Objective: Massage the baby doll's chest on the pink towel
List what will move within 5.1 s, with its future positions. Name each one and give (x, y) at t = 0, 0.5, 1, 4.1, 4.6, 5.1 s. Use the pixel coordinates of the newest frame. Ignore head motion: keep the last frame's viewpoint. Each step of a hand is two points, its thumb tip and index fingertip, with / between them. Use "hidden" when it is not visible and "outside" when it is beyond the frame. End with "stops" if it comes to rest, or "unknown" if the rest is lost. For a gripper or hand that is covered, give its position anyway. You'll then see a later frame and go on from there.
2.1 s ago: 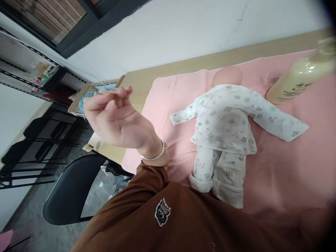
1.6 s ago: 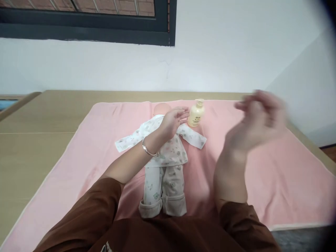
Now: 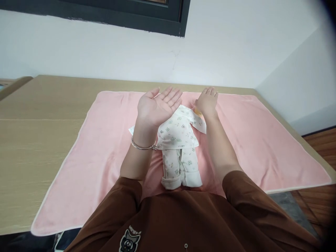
left hand: (160, 89)/(170, 82) (147, 87)/(161, 79) (161, 92)/(171, 84) unknown
right hand: (199, 98)/(207, 88) (195, 101)/(206, 88) (195, 101)/(202, 90) (169, 167)/(163, 121) unknown

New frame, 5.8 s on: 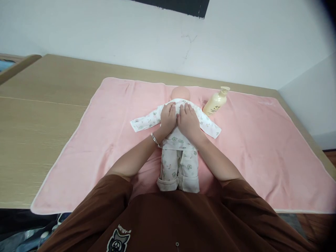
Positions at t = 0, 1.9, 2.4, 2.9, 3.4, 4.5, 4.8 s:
left hand: (173, 105)/(177, 104) (183, 113)/(180, 104) (180, 111)/(178, 108) (179, 111)/(176, 105) (178, 111)/(177, 108) (179, 111)/(176, 113) (179, 110)/(176, 109)
right hand: (179, 114)/(181, 105) (185, 106)/(185, 102) (184, 111)/(184, 109) (184, 114)/(185, 109) (184, 114)/(186, 112) (184, 112)/(186, 115) (183, 109)/(185, 111)

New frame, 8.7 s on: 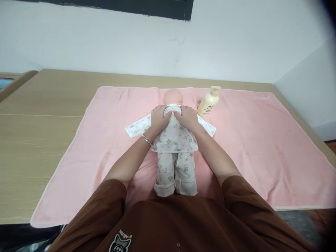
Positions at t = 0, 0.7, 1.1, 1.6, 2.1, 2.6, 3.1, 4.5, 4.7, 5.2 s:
left hand: (170, 112)/(169, 109) (170, 112)/(169, 109) (170, 112)/(169, 109) (170, 112)/(169, 109) (170, 112)/(170, 109) (170, 112)/(170, 109) (171, 111)/(168, 110) (174, 119)/(175, 114) (172, 117)/(171, 112) (173, 117)/(170, 114)

